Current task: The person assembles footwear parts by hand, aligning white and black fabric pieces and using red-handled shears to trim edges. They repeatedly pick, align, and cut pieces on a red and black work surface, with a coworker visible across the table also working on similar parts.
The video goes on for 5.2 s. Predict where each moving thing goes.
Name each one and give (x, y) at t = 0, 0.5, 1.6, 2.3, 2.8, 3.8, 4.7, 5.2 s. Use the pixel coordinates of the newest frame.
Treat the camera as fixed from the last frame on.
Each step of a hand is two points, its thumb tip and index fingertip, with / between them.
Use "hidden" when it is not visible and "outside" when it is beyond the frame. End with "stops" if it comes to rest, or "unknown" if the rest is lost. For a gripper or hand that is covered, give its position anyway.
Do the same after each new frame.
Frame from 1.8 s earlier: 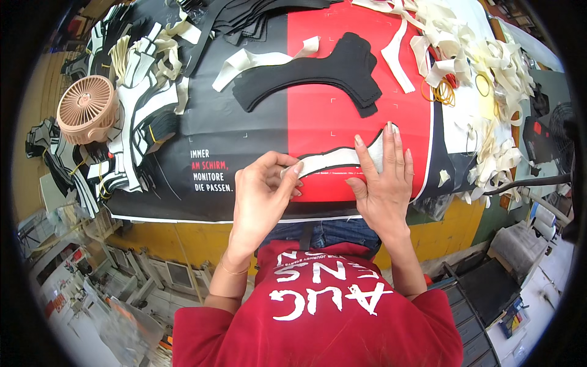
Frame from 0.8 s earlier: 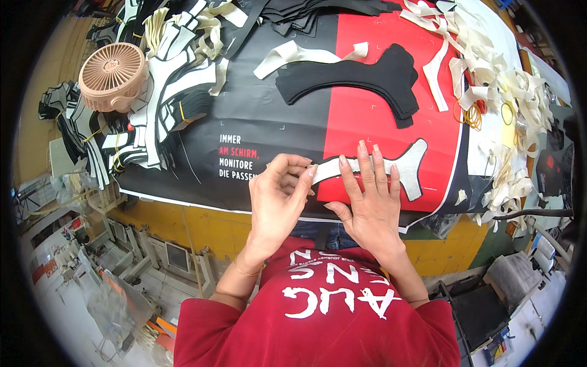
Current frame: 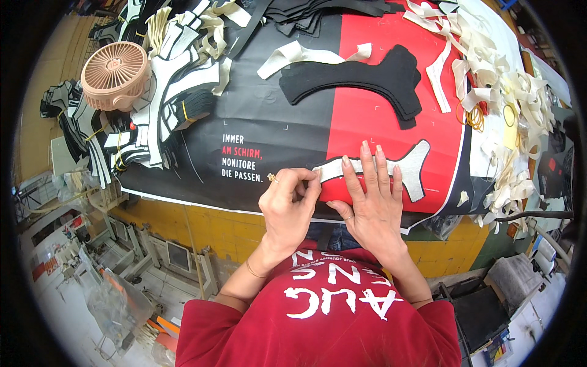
white Y-shaped fabric piece on black backing: (375, 166) (369, 163) (337, 176) hidden hidden hidden hidden hidden
black Y-shaped fabric piece: (359, 74) (359, 74) (359, 74) (367, 74) (354, 127) (381, 151) stops
white Y-shaped fabric piece: hidden hidden hidden hidden hidden (465, 99) (509, 185) (402, 134)
left hand: (317, 176)/(312, 174) (342, 214)/(336, 170) (325, 183)/(324, 169) (347, 138)/(344, 107) (335, 154)/(313, 111) (468, 105)/(483, 84) (469, 39)/(456, 6) (412, 132)/(414, 125)

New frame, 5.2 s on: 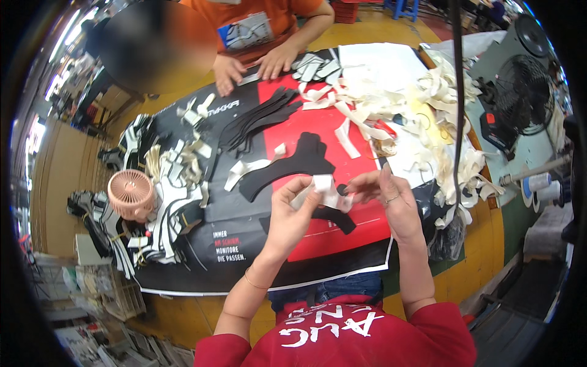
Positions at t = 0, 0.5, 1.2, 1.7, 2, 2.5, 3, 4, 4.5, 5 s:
white Y-shaped fabric piece: (326, 193) (309, 228) (221, 208) stops
white Y-shaped fabric piece: hidden (344, 133) (345, 131) (351, 159) (330, 192) (292, 186) (325, 249) (308, 239) (304, 231) (302, 225)
left hand: (321, 188)/(325, 183) (284, 217)/(292, 215) (201, 207)/(184, 196) (360, 185)/(336, 148) (324, 187)/(332, 179) (280, 178)/(287, 171) (331, 247)/(327, 243) (292, 231)/(295, 230) (284, 227)/(286, 223) (283, 230)/(286, 223)
right hand: (373, 176)/(354, 183) (330, 239)/(330, 233) (358, 124)/(362, 117) (377, 151)/(382, 149) (357, 183)/(359, 173) (314, 241)/(311, 240) (336, 241)/(340, 233) (329, 236)/(331, 222) (320, 225)/(324, 215) (321, 225)/(327, 216)

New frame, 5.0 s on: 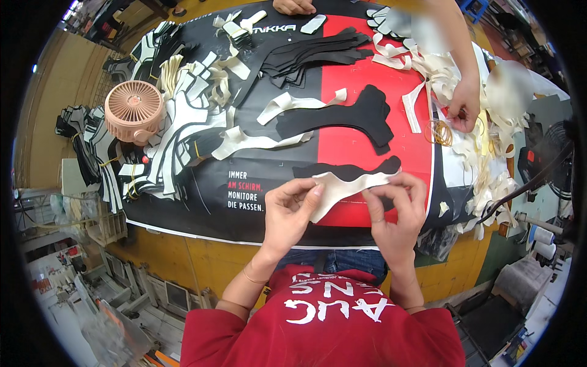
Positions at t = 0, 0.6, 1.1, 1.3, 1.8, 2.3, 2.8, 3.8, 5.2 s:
white Y-shaped fabric piece: (253, 142) (253, 142) (253, 142) (236, 142) (267, 183) (330, 164) (282, 100) (290, 102) (290, 102)
white Y-shaped fabric piece: (341, 188) (368, 189) (259, 203) (245, 213) (256, 177) (323, 157) (279, 97) (284, 99) (284, 99)
white Y-shaped fabric piece: (298, 103) (298, 103) (298, 103) (298, 103) (298, 103) (284, 93) (310, 85) (299, 98) (299, 98)
white Y-shaped fabric piece: hidden hidden hidden hidden hidden hidden hidden (433, 91) (406, 117)
left hand: (321, 189)/(323, 181) (349, 223)/(353, 210) (231, 202)/(234, 194) (215, 207)/(217, 199) (245, 181)/(243, 175) (295, 122)/(299, 112) (267, 89)/(261, 82) (419, 102)/(420, 82) (399, 108)/(414, 100)
right hand: (366, 195)/(377, 188) (362, 210)/(366, 207) (285, 147)/(281, 121) (242, 135)/(237, 120) (255, 168)/(252, 168) (289, 103)/(288, 95) (326, 78)/(330, 63) (442, 101)/(448, 100) (438, 100)/(433, 115)

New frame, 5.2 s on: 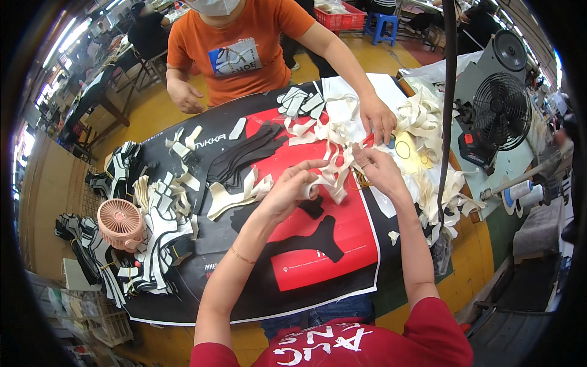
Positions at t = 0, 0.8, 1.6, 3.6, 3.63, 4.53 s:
white Y-shaped fabric piece: (328, 179) (334, 210) (321, 247) (240, 195) (242, 195) (233, 200)
left hand: (314, 176)/(328, 163) (321, 218)/(333, 199) (305, 282)/(303, 260) (217, 198)/(215, 193) (217, 198)/(215, 193) (269, 218)/(264, 196)
right hand: (350, 152)/(358, 163) (346, 189)/(331, 184) (354, 228)/(355, 217) (271, 190)/(278, 186) (272, 188)/(279, 183) (421, 126)/(421, 114)

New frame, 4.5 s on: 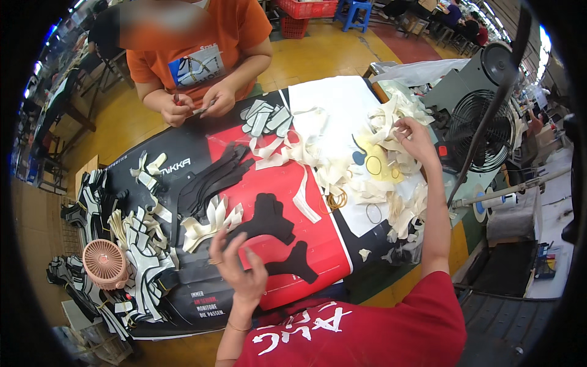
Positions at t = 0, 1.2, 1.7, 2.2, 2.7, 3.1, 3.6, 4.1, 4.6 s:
bunch of white fabric pieces: (394, 119) (388, 123) (341, 171) stops
white Y-shaped fabric piece: hidden hidden hidden (344, 143) (344, 148) (283, 145) (294, 236) (290, 287) (294, 277)
left hand: (244, 251)/(237, 234) (305, 251)/(307, 241) (329, 232)/(326, 212) (336, 180)/(325, 154) (345, 156)/(338, 151) (272, 144)/(278, 142) (297, 257)/(300, 250) (283, 291)/(284, 279) (284, 285)/(282, 280)
right hand: (395, 137)/(395, 124) (410, 96)/(398, 99) (376, 137)/(376, 131) (342, 138)/(347, 133) (350, 139)/(356, 152) (366, 138)/(373, 127) (309, 247)/(295, 242) (304, 287)/(293, 284) (300, 274)/(310, 257)

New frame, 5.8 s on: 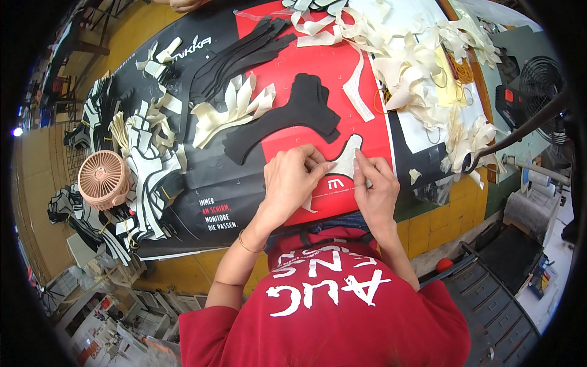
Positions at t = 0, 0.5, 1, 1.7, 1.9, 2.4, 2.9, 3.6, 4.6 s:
black Y-shaped fabric piece: (330, 165) (330, 165) (330, 165) (330, 165) (330, 165) (330, 165) (330, 165) (330, 165) (253, 187)
white Y-shaped fabric piece: (341, 165) (341, 165) (344, 164) (323, 167) (321, 166) (320, 167) (317, 166) (333, 165) (293, 196)
left hand: (330, 163)/(319, 167) (330, 163)/(319, 165) (331, 165)/(319, 166) (286, 180)/(285, 184) (282, 180)/(279, 184) (280, 179)/(274, 187) (260, 193)/(249, 186) (267, 183)/(264, 171) (284, 167)/(278, 166)
right hand: (359, 166)/(357, 150) (358, 168)/(357, 153) (358, 172)/(363, 152) (332, 190)/(332, 160) (333, 190)/(332, 159) (334, 188)/(332, 160) (333, 187)/(331, 160) (288, 191)/(287, 181) (305, 162)/(299, 156)

